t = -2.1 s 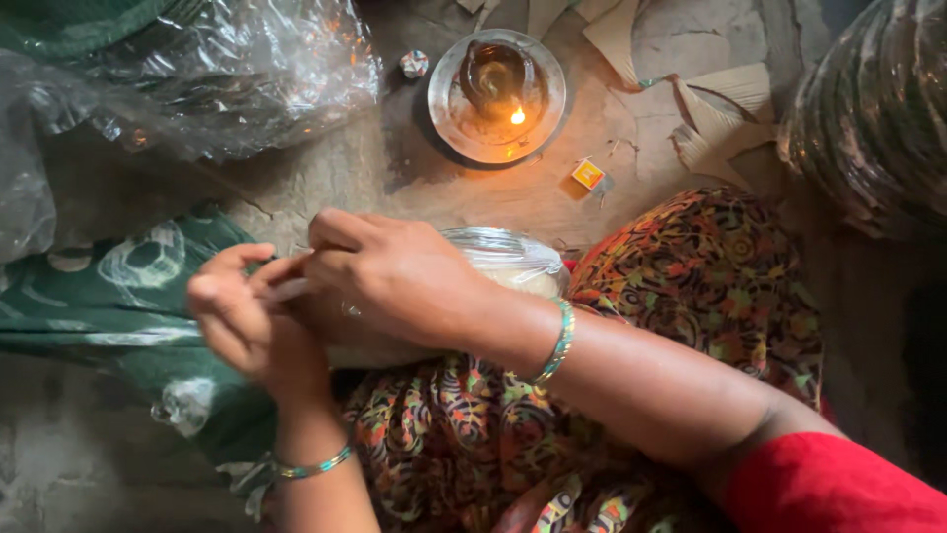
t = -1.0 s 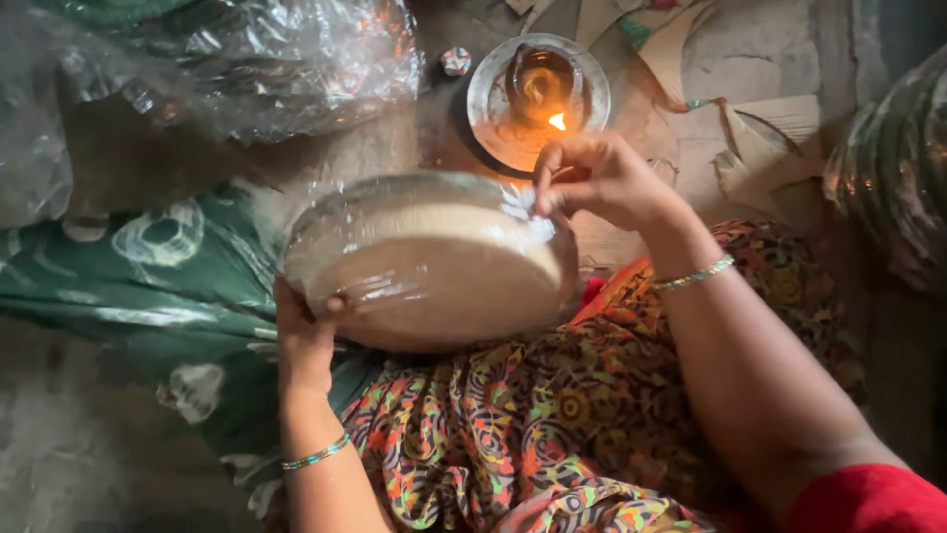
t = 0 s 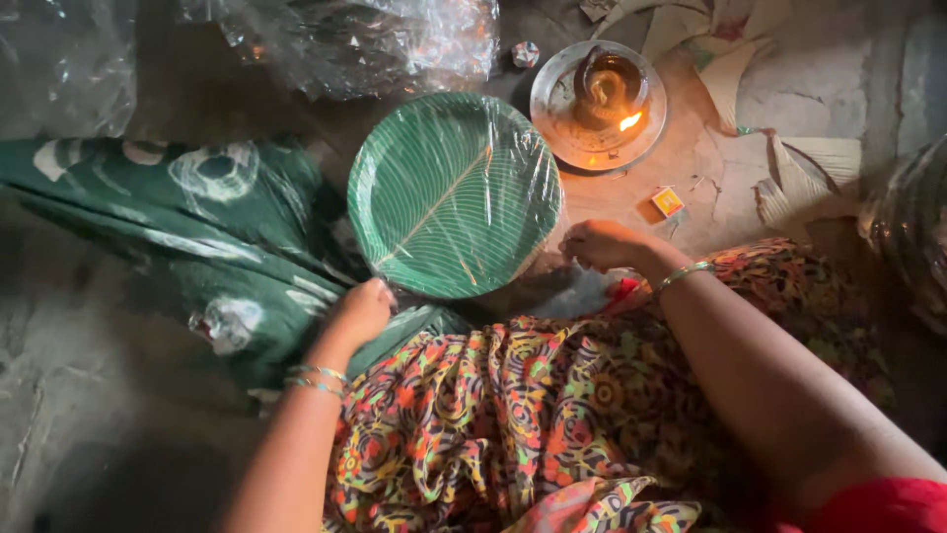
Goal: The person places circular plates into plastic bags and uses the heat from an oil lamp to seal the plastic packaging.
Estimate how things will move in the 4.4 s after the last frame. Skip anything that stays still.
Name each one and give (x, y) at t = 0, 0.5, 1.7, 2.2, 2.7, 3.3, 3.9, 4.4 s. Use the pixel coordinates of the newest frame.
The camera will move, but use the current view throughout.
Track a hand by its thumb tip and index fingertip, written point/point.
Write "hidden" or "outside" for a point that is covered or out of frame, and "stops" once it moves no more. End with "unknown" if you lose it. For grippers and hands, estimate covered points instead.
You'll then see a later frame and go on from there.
plastic-wrapped pack of green plates: (454, 195) (534, 271) (516, 235) (481, 236) (498, 261) (510, 234) (469, 253) (510, 159)
left hand: (386, 295)/(381, 290) (278, 166)/(293, 173) (418, 169)/(411, 175) (368, 143)/(370, 143) (490, 165)/(488, 164) (434, 261)/(411, 248) (341, 262)/(319, 228) (463, 231)/(430, 169)
right hand: (566, 259)/(563, 255) (607, 117)/(592, 111) (606, 153)/(620, 149) (569, 188)/(552, 183) (523, 209)/(525, 199) (603, 161)/(600, 167) (573, 212)/(554, 205) (685, 235)/(700, 174)

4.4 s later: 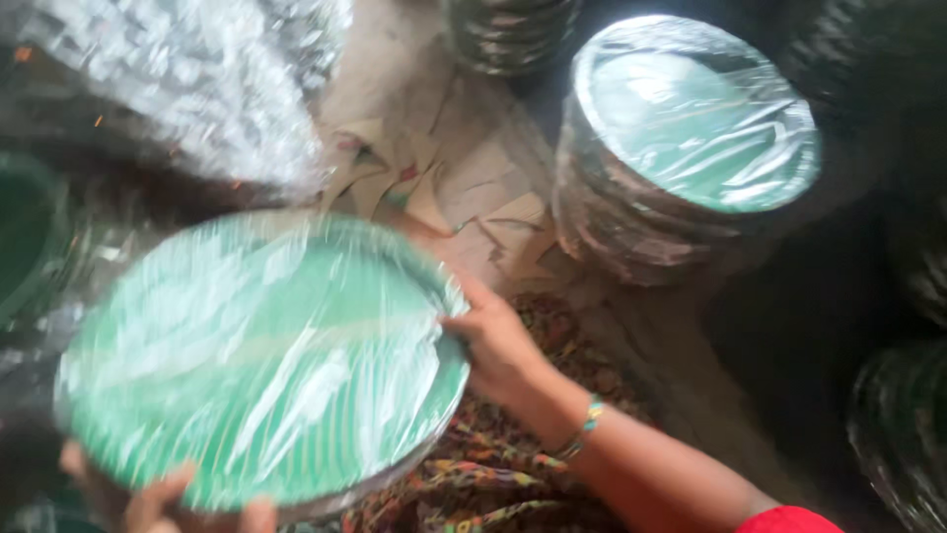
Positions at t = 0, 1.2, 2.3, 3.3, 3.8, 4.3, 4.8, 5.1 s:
plastic-wrapped pack of green plates: (266, 367) (716, 87) hidden hidden hidden hidden hidden hidden
plastic-wrapped pack of green plates: (22, 237) (22, 237) outside (226, 437) (194, 478) outside (229, 494) (321, 402)
left hand: (261, 450)/(217, 410) (464, 238)/(465, 227) outside (262, 520)/outside (261, 519)/(269, 527) (142, 525)/(148, 517) (177, 434)/(175, 434) (263, 348)/(260, 348)
right hand: (444, 324)/(431, 270) (614, 173)/(620, 108) (378, 345)/(358, 295) (387, 355)/(388, 316) (381, 360)/(385, 368) (330, 340)/(318, 346) (340, 334)/(346, 320) (393, 287)/(388, 283)

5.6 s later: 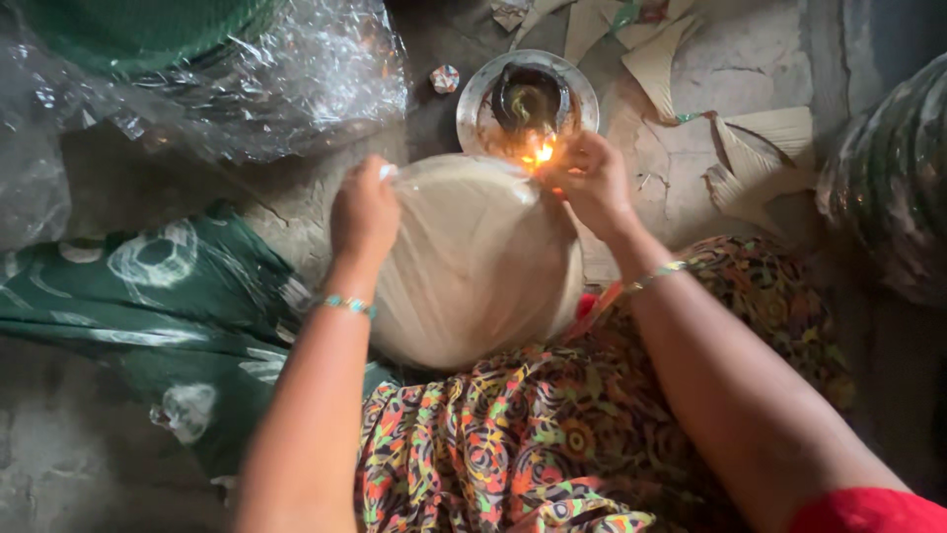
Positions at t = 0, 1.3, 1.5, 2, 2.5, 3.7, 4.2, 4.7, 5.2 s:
plastic-wrapped pack of green plates: (471, 264) (467, 262) (464, 267) (415, 291) (359, 239) (287, 117) (438, 257) (467, 251) (440, 300)
left hand: (385, 173)/(384, 170) (393, 299)/(372, 286) (392, 299)/(369, 285) (320, 314)/(301, 285) (352, 344)/(317, 307) (200, 286)/(204, 280) (312, 213)/(312, 212) (348, 205)/(345, 208) (366, 230)/(369, 224)
right hand: (551, 174)/(562, 158) (561, 166)/(555, 173) (554, 163)/(549, 168) (521, 241)/(522, 228) (485, 230)/(481, 218) (491, 210)/(507, 228) (520, 168)/(519, 169) (546, 151)/(563, 150) (463, 227)/(461, 205)

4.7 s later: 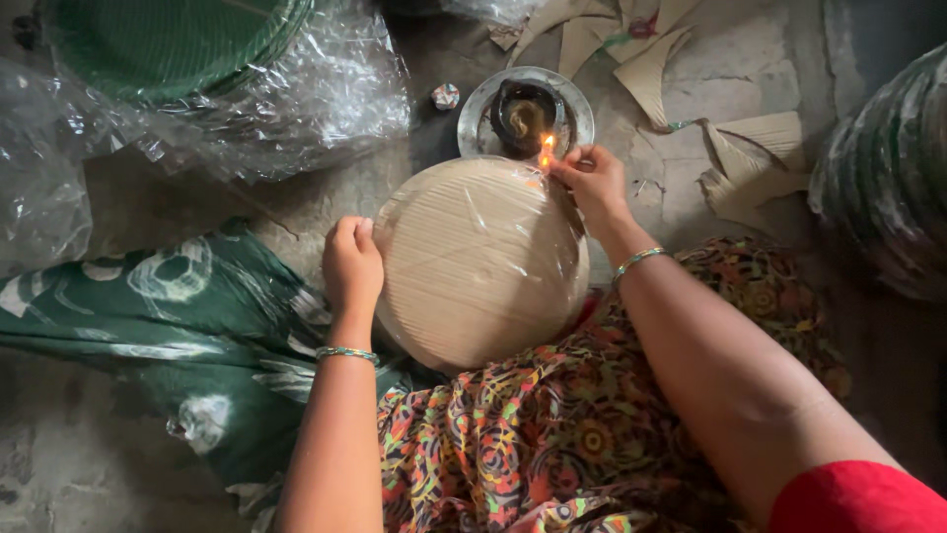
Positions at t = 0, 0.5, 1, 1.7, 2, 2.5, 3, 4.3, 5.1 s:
plastic-wrapped pack of green plates: (479, 264) (454, 307) (490, 268) (440, 291) (464, 227) outside hidden hidden hidden
plastic-wrapped pack of green plates: (170, 37) (170, 37) (170, 37) (170, 37) (170, 37) (170, 37) (170, 37) hidden (367, 272)
left hand: (364, 223)/(361, 227) (381, 241)/(384, 235) (361, 245)/(363, 245) (370, 328)/(310, 290) (536, 277)/(473, 216) (837, 231)/(859, 119) (476, 166)/(428, 104) unknown
right hand: (552, 164)/(569, 162) (474, 236)/(471, 216) (547, 152)/(543, 157) (550, 247)/(534, 240) (742, 203)/(700, 178) outside outside (478, 182)/(468, 133) (558, 273)/(562, 261)

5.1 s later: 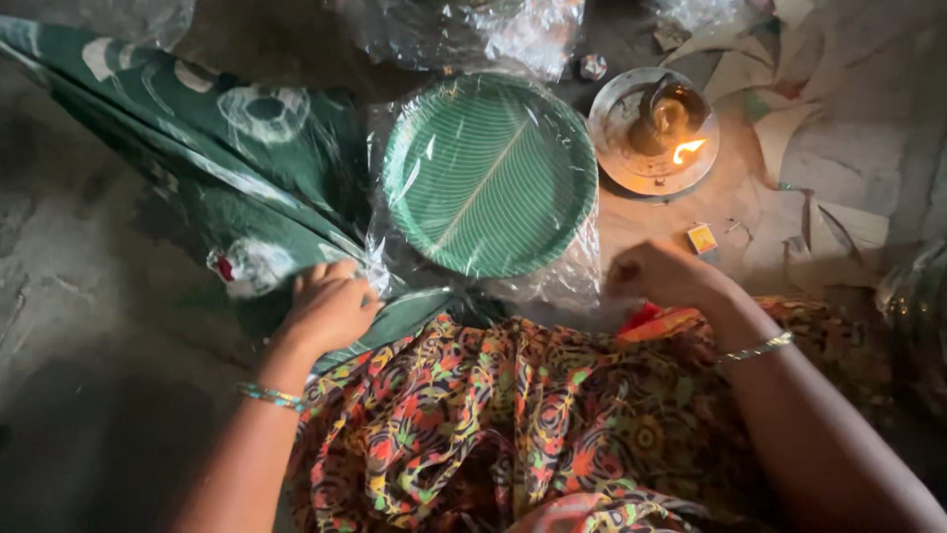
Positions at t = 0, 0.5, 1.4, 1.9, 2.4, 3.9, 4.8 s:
plastic-wrapped pack of green plates: (488, 178) (495, 189) (564, 93) (563, 237) (577, 247) (564, 249) (561, 256)
left hand: (380, 284)/(373, 276) (419, 258)/(412, 270) (379, 153)/(375, 144) (494, 118)/(487, 117) (514, 132)/(504, 133) (463, 264)/(434, 240) (395, 242)/(375, 215)
right hand: (606, 274)/(611, 265) (586, 252)/(580, 260) (648, 198)/(637, 213) (640, 197)/(637, 187) (634, 202)/(658, 196) (640, 205)/(631, 207) (621, 251)/(623, 246)

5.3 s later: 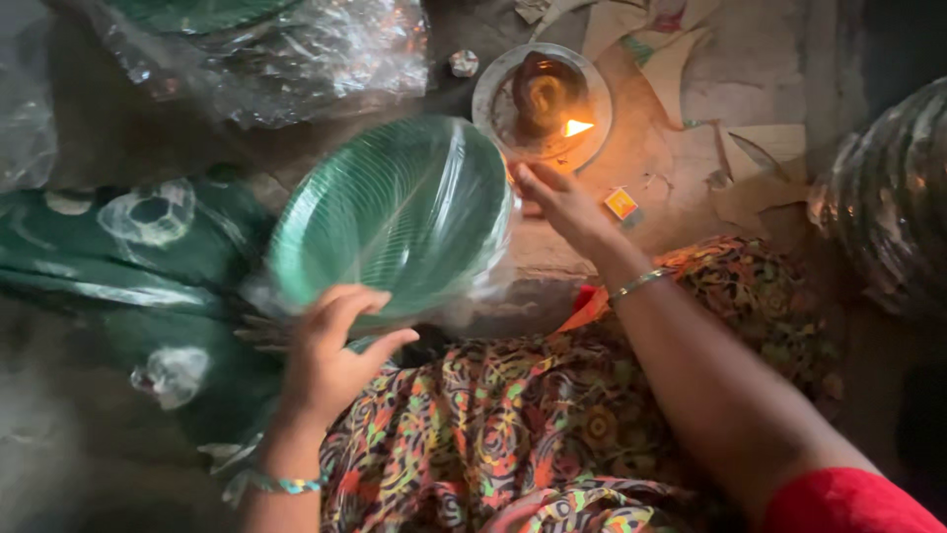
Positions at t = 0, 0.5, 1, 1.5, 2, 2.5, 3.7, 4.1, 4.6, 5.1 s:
plastic-wrapped pack of green plates: (392, 222) (424, 190) (539, 300) (466, 229) (496, 236) (465, 255) (470, 219) (448, 229) outside outside
left hand: (397, 333)/(353, 286) (374, 296)/(371, 296) (231, 179)/(229, 181) (324, 177)/(320, 178) (395, 179)/(385, 186) (368, 176)/(370, 170) (392, 249)/(362, 230) (390, 273)/(320, 217) (891, 168)/outside (793, 213)/(823, 108)
right hand: (516, 179)/(506, 176) (545, 244)/(540, 245) (555, 171)/(546, 173) (558, 148)/(566, 142) (576, 151)/(595, 148) (526, 196)/(507, 183) (571, 149)/(570, 150) (590, 199)/(570, 172) outside outside

